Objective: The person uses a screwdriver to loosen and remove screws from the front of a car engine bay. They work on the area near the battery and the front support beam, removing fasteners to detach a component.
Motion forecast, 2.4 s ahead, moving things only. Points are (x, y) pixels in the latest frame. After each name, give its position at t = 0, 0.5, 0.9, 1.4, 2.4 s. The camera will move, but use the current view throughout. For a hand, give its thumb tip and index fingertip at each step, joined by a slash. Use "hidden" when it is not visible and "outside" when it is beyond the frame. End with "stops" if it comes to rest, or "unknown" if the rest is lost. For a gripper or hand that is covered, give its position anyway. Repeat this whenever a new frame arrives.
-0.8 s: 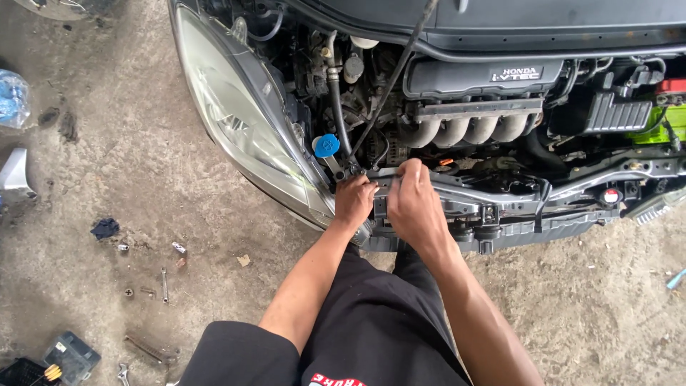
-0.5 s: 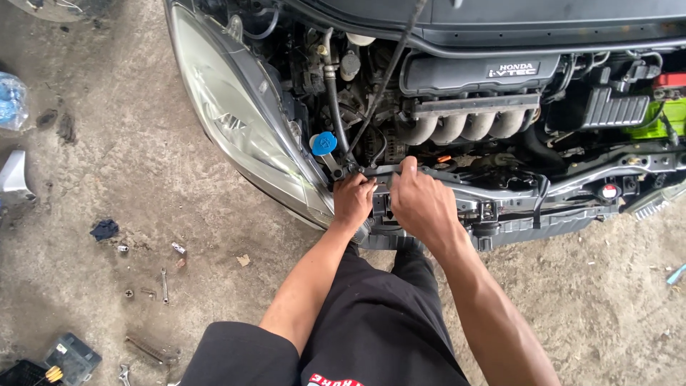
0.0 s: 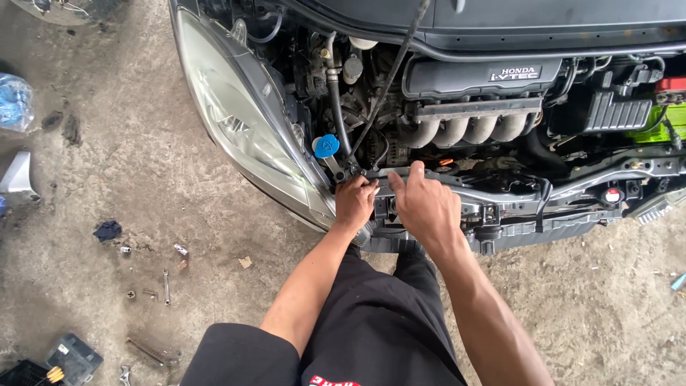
left hand: (374, 191)/(377, 183) (372, 191)/(377, 183) (373, 190)/(377, 182) (374, 191)/(377, 184) (376, 179)/(370, 170)
right hand: (393, 174)/(413, 177) (399, 173)/(411, 175) (391, 175)/(407, 176) (393, 176)/(409, 180) (393, 174)/(396, 173)

